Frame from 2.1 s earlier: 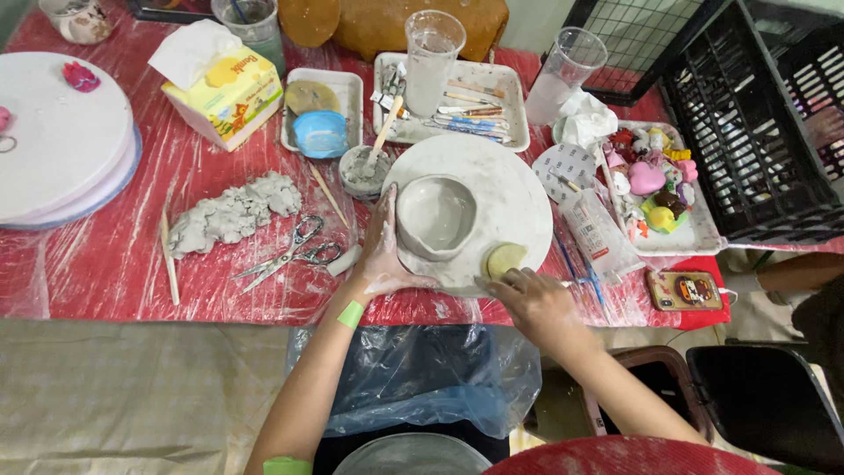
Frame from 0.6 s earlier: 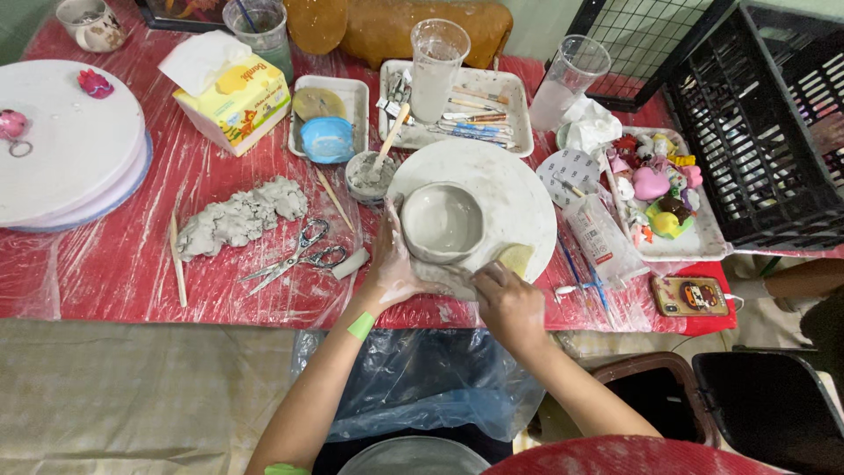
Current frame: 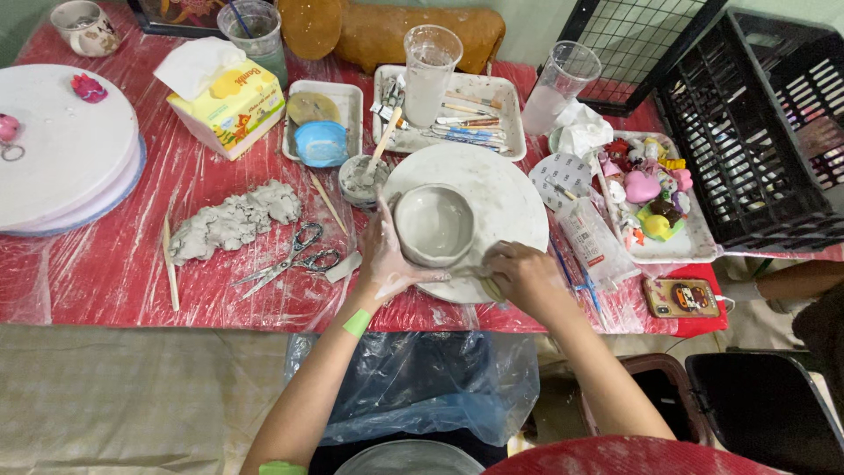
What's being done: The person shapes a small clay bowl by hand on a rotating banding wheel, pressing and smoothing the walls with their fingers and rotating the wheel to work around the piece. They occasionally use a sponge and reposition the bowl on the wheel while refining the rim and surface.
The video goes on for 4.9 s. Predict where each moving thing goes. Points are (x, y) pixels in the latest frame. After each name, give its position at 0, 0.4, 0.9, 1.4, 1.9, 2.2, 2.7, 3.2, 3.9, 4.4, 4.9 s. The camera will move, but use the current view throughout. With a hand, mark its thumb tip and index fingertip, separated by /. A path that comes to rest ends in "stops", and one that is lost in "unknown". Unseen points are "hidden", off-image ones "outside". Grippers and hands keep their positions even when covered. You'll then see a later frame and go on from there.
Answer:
small gray clay bowl: (434, 226) (432, 218) (442, 234) (459, 244) (466, 249) stops
flat wooden modeling tool: (468, 272) (539, 217) (483, 176) stops
left hand: (448, 277)/(373, 192) (439, 258)/(369, 169) (417, 276)/(369, 202) (459, 294)/(416, 184) (439, 245)/(417, 181) (400, 220)/(412, 171) (417, 220)/(427, 171) (453, 249)/(434, 191) (410, 258)/(408, 197) (441, 284)/(404, 205) (482, 287)/(432, 194)
right hand: (492, 273)/(487, 269) (546, 231)/(540, 219) (536, 224)/(545, 197) (524, 253)/(529, 223) (561, 246)/(534, 203) (549, 239)/(518, 201) (513, 255)/(523, 219) (538, 263)/(528, 217) (485, 273)/(506, 243) (555, 284)/(568, 258) (521, 233)/(509, 200)

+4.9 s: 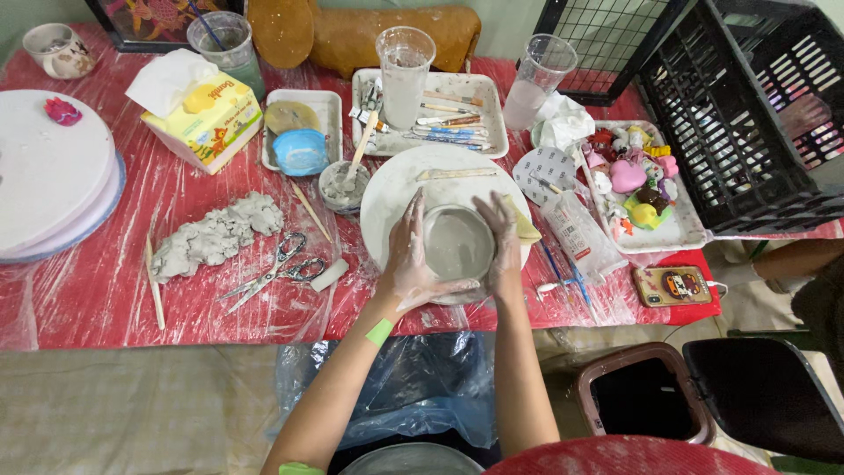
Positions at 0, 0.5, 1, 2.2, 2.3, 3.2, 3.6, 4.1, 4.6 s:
small gray clay bowl: (456, 245) (457, 250) (457, 250) (458, 279) (460, 277) (497, 227) stops
left hand: (473, 285)/(417, 194) (372, 248)/(341, 208) (223, 250)/(192, 227) (456, 351)/(449, 281) (440, 343)/(436, 272) (430, 308)/(430, 273) (317, 271)/(304, 254) (300, 257)/(286, 238) (490, 187)/(492, 180)
right hand: (508, 228)/(496, 195) (531, 259)/(529, 245) (545, 278)/(543, 269) (492, 349)/(491, 331) (502, 338)/(502, 314) (573, 277)/(573, 266) (539, 272)/(547, 265) (550, 215)/(549, 200) (514, 199)/(506, 191)

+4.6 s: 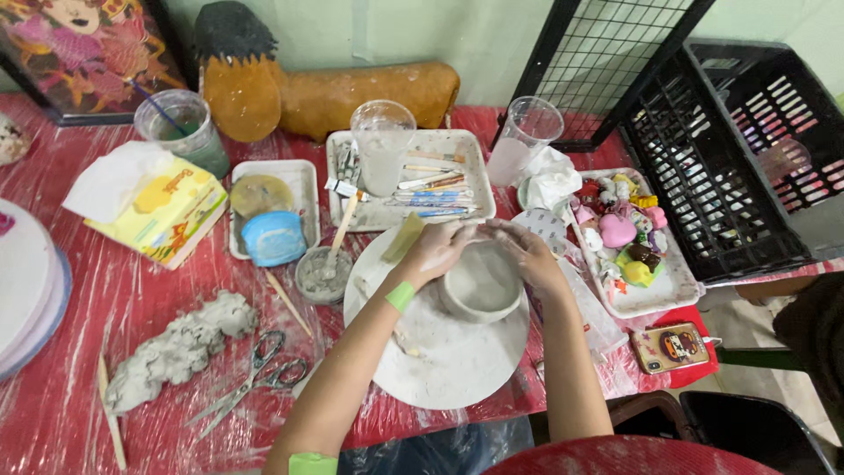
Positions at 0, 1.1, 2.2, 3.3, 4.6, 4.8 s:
left hand: (473, 227)/(474, 218) (440, 220)/(462, 203) (428, 219)/(455, 201) (431, 222)/(448, 204) (436, 225)/(462, 207) (432, 228)/(462, 208)
right hand: (498, 237)/(489, 227) (465, 294)/(483, 248) (474, 267)/(479, 231) (485, 249)/(487, 234) (515, 252)/(513, 239) (523, 261)/(510, 238)

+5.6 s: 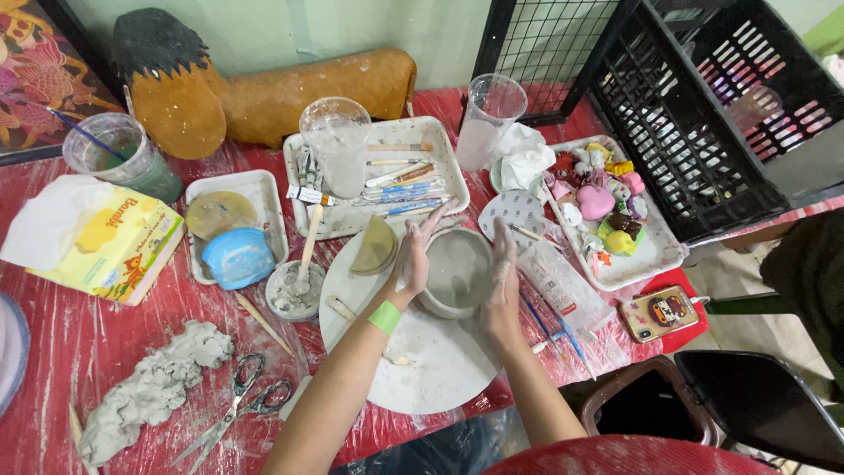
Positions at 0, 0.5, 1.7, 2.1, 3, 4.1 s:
small gray clay bowl: (456, 270) (449, 273) (449, 273) (425, 281) (432, 276) (443, 270)
white round banding wheel: (414, 314) (414, 314) (406, 283) stops
left hand: (406, 226)/(451, 202) (451, 313)/(394, 250) (417, 350)/(368, 296) (444, 336)/(378, 245) (448, 325)/(393, 245) (450, 242)/(447, 227)
right hand: (504, 261)/(505, 220) (527, 233)/(490, 207) (563, 302)/(544, 275) (474, 261)/(452, 232) (449, 236)/(445, 224) (457, 250)/(460, 237)

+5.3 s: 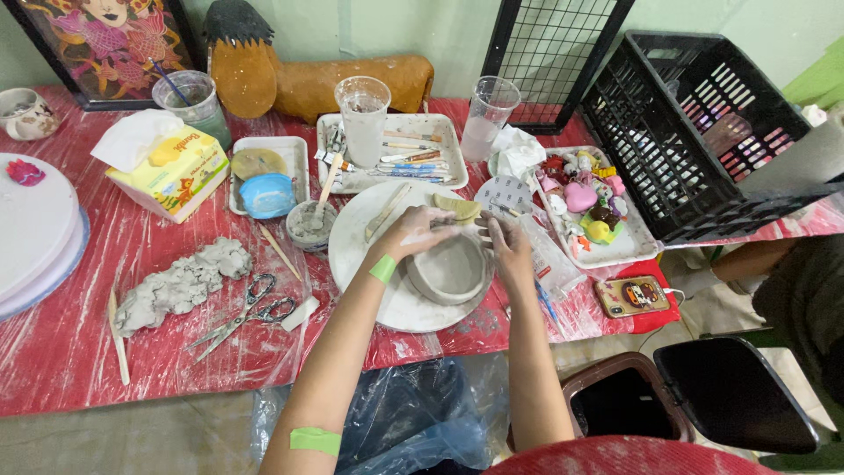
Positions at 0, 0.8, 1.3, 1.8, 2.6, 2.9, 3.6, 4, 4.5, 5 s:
small gray clay bowl: (447, 265) (444, 265) (449, 266) (449, 267) (444, 269) (443, 270) (440, 274) (423, 279) stops
left hand: (460, 231)/(455, 215) (465, 221)/(448, 227) (458, 246)/(455, 225) (463, 245)/(461, 227) (438, 262)/(420, 217) (447, 303)/(409, 232) (442, 317)/(415, 237) (455, 328)/(437, 278) (447, 322)/(430, 270) (447, 322)/(429, 268)
right hand: (490, 220)/(481, 212) (502, 225)/(481, 213) (474, 228)/(477, 212) (468, 232)/(478, 209) (494, 243)/(472, 238) (503, 270)/(483, 262) (507, 288)/(484, 265) (479, 308)/(464, 284) (463, 322)/(449, 301) (454, 320)/(444, 304)

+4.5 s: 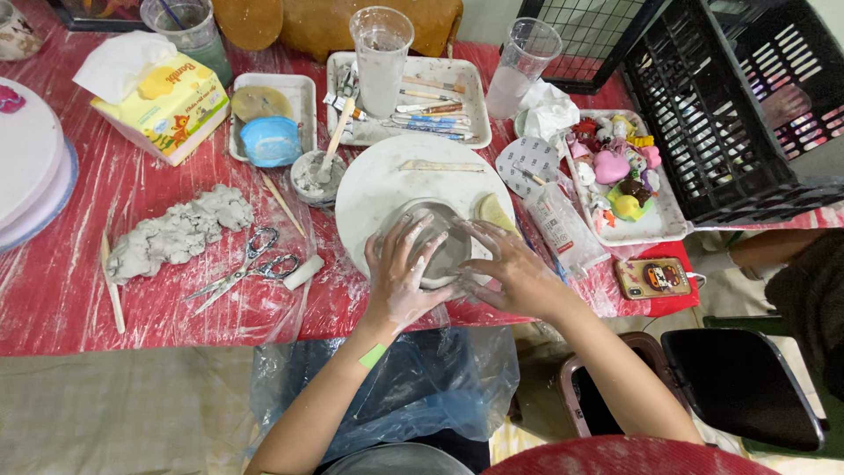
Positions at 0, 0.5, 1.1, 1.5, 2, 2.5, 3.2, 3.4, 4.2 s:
small gray clay bowl: (430, 244) (429, 242) (428, 243) (433, 244) (440, 244) (455, 238) (458, 236) (468, 231) (468, 213)
white round banding wheel: (425, 216) (425, 216) (425, 216) (425, 216) (424, 218) (424, 216) (423, 220) (425, 225) (422, 251)
left hand: (456, 289)/(443, 235) (456, 289)/(442, 232) (444, 297)/(403, 216) (454, 288)/(409, 225) (443, 299)/(387, 209) (459, 295)/(400, 200) (431, 286)/(394, 180) (462, 305)/(411, 209) (444, 195)/(442, 161)
right hand: (474, 291)/(460, 268) (464, 289)/(455, 271) (473, 292)/(485, 250) (470, 314)/(487, 273) (507, 268)/(532, 238) (538, 231)/(532, 203) (562, 250)/(544, 215) (593, 225)/(573, 181) (533, 192)/(507, 165)

